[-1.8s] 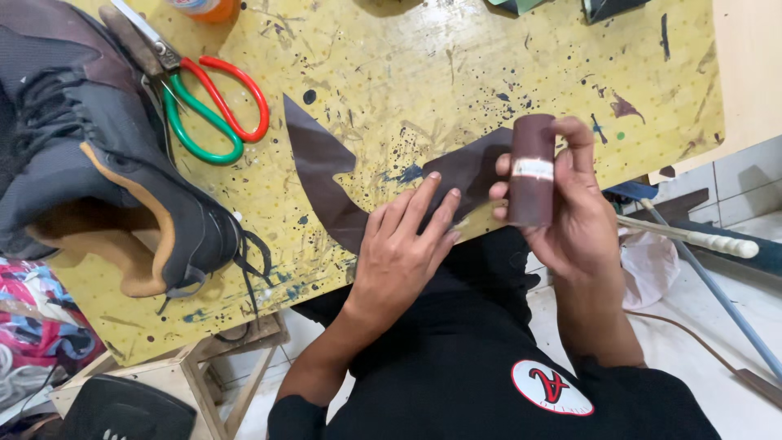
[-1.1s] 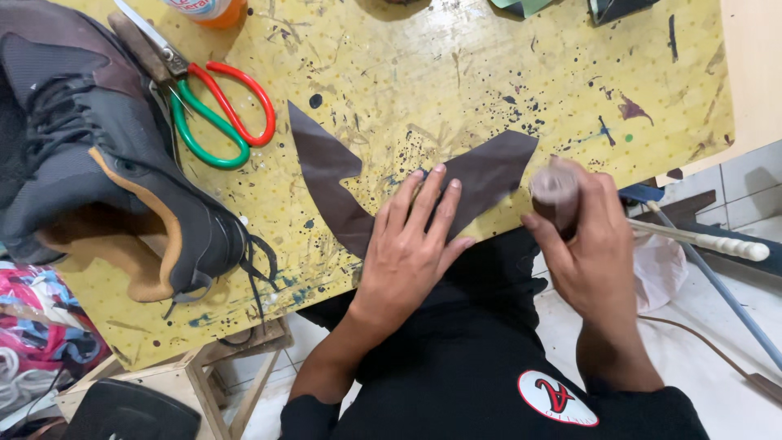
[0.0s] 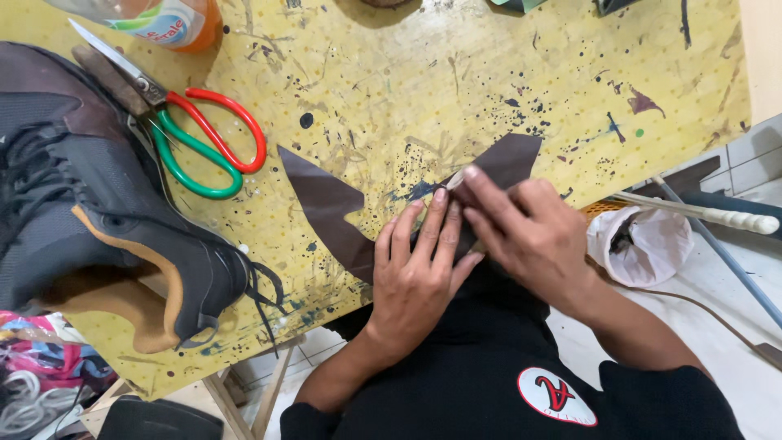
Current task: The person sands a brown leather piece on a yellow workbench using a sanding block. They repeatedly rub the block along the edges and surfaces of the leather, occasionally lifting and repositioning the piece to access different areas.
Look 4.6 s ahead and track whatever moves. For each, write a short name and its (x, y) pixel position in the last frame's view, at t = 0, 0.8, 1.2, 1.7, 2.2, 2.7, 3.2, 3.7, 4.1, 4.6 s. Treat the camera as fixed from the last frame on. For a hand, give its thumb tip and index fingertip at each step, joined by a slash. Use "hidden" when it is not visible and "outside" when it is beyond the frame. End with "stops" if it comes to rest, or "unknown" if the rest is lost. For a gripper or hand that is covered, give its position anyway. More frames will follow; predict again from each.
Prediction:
brown cylindrical sanding block: (479, 202) (530, 152) (509, 166) (483, 184) (508, 173) (496, 197) (521, 170) (503, 176) (505, 181) (513, 178)
left hand: (481, 248)/(455, 207) (471, 242)/(454, 204) (457, 240)/(450, 212) stops
right hand: (469, 207)/(472, 170) (516, 160)/(533, 120) (503, 171)/(522, 130) (478, 191)/(483, 154) (502, 180)/(516, 140) (486, 206)/(490, 172) (511, 178)/(524, 137) (497, 180)/(502, 143) (498, 191)/(503, 157) (511, 184)/(519, 152)

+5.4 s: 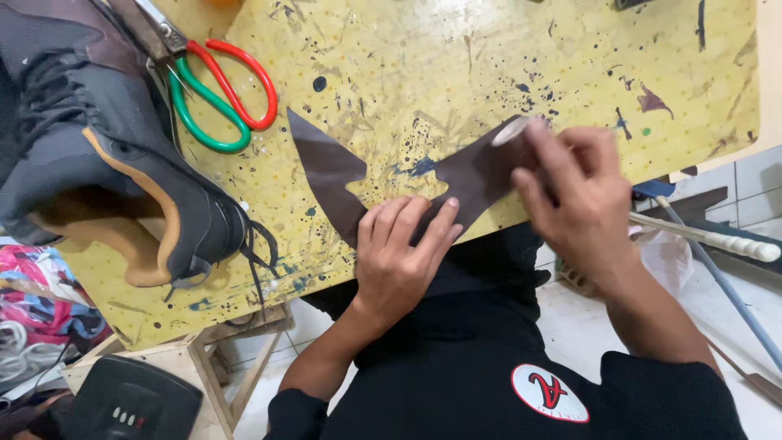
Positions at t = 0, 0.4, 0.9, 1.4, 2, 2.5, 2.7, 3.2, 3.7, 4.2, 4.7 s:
brown cylindrical sanding block: (525, 154) (478, 188) (506, 191) (496, 210) (512, 215) (508, 125) (453, 119) (501, 109) (451, 206) (457, 196) (439, 228)
curved brown leather piece: (386, 235) (382, 236) (366, 237) (305, 205) (396, 128) (371, 124) (368, 125) (410, 98) (425, 89) stops
left hand: (461, 220)/(453, 205) (452, 218)/(453, 209) (377, 255)/(404, 226) (326, 179)/(270, 161) (405, 167)/(394, 69) (444, 264)/(411, 221) (427, 259)/(402, 214) (378, 234)/(390, 224) (407, 235)/(400, 169) (414, 244)/(399, 168) (411, 246)/(399, 169)
right hand: (519, 166)/(537, 122) (472, 203)/(455, 175) (505, 202)/(507, 146) (504, 219)/(497, 165) (512, 236)/(529, 156) (499, 142)/(505, 79) (451, 139)/(430, 81) (497, 125)/(500, 65) (445, 216)/(441, 184) (450, 200)/(448, 172) (435, 234)/(424, 207)

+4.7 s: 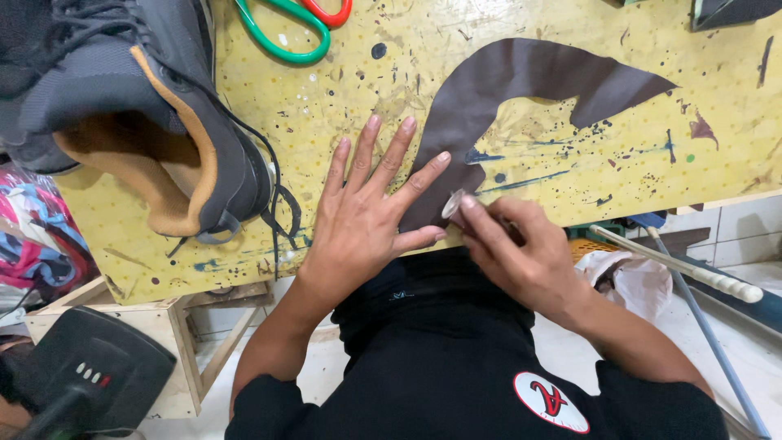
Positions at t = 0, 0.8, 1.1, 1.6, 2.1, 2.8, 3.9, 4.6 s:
brown cylindrical sanding block: (479, 222) (495, 150) (492, 149) (467, 202) (499, 142) (515, 123) (496, 144) (482, 180)
left hand: (441, 237)/(448, 155) (448, 232)/(438, 142) (448, 233)/(437, 143) (447, 234)/(439, 144) (450, 233)/(438, 143) (446, 184)/(439, 146) (450, 182)/(452, 118) (449, 205)/(454, 119)
right hand: (470, 228)/(469, 199) (492, 156)/(493, 117) (484, 162)/(484, 119) (455, 222)/(449, 184) (491, 159)/(493, 114) (514, 130)/(522, 84) (486, 156)/(486, 118) (470, 199)/(462, 162)

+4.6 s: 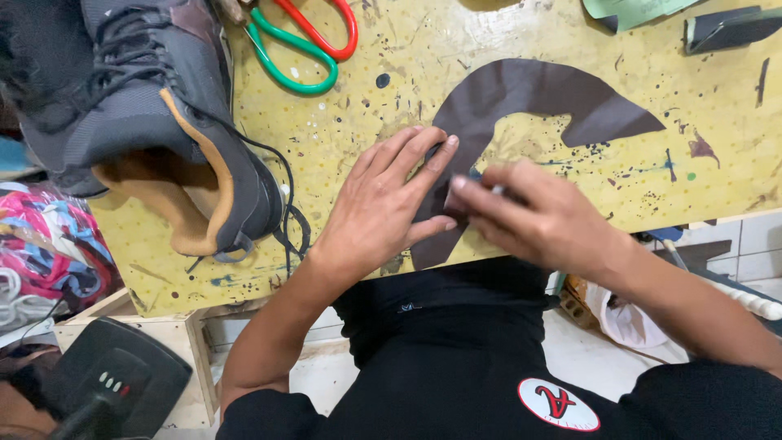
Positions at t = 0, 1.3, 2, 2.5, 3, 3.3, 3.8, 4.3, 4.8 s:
brown cylindrical sanding block: (481, 200) (486, 215) (583, 175) (534, 145) (502, 176) (503, 175) (497, 182) (506, 166) (522, 149)
curved brown leather piece: (489, 92) (489, 91) (489, 110) (489, 104) (500, 104) stops
left hand: (451, 223)/(454, 143) (451, 237)/(453, 143) (449, 260)/(451, 168) (476, 193)/(497, 119) (471, 200)/(494, 109) (472, 200)/(494, 108) (471, 198)/(496, 106) (473, 199)/(495, 106) (474, 210)/(494, 107)
right hand: (471, 218)/(462, 184) (480, 231)/(476, 191) (579, 182)/(587, 132) (522, 154)/(531, 107) (487, 193)/(485, 157) (491, 187)/(487, 149) (487, 193)/(484, 158) (497, 178)/(499, 145) (514, 159)/(523, 117)

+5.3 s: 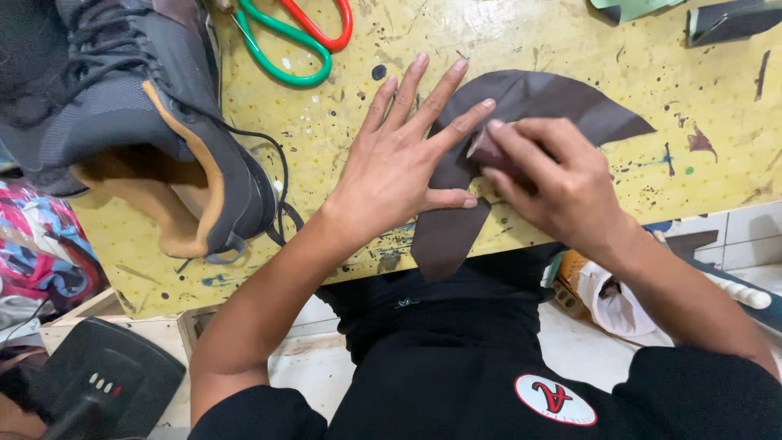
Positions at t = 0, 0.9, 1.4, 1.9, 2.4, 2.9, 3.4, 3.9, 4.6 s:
brown cylindrical sanding block: (500, 156) (514, 132) (498, 155) (562, 120) (515, 157) (467, 183) (521, 146) (506, 152) (474, 174)
curved brown leather piece: (494, 93) (489, 92) (494, 92) (494, 92) (456, 128) (450, 131) (453, 135) (452, 135) (452, 177)
left hand: (473, 208)/(494, 101) (475, 207)/(491, 99) (473, 207)/(493, 100) (476, 205)/(490, 98) (449, 162)/(435, 146) (448, 195)/(461, 111) (452, 194)/(463, 109) (452, 195)/(460, 111) (479, 245)/(438, 171)
right hand: (492, 169)/(498, 126) (499, 144)/(518, 100) (488, 160)/(502, 118) (547, 117)/(581, 73) (506, 162)/(522, 115) (459, 184)/(468, 144) (511, 147)/(533, 103) (493, 160)/(511, 115) (470, 179)/(471, 148)

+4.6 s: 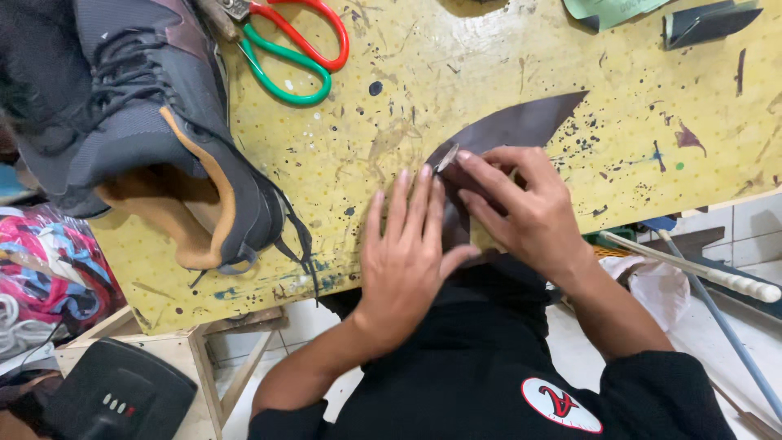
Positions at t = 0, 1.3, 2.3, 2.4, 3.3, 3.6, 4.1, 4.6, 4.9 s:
brown cylindrical sanding block: (470, 180) (635, 123) (585, 117) (569, 126) (567, 129) (547, 145) (575, 130) (656, 142) (629, 148)
curved brown leather piece: (450, 183) (446, 189) (448, 191) (447, 190) (447, 192) (445, 190) (447, 190) (460, 170) (451, 198)
left hand: (479, 248)/(436, 179) (538, 238)/(521, 168) (528, 244)/(523, 180) (528, 245)/(524, 180) (528, 246)/(522, 183) (526, 245)/(520, 182) (519, 243)/(520, 186) (507, 250)/(513, 194) (540, 81)/(537, 65)
right hand: (467, 184)/(466, 155) (626, 123)/(661, 79) (577, 122)/(600, 77) (561, 137)/(586, 90) (560, 140)/(578, 92) (544, 160)/(556, 117) (570, 138)/(590, 96) (685, 117)/(641, 112) (637, 153)/(629, 98)

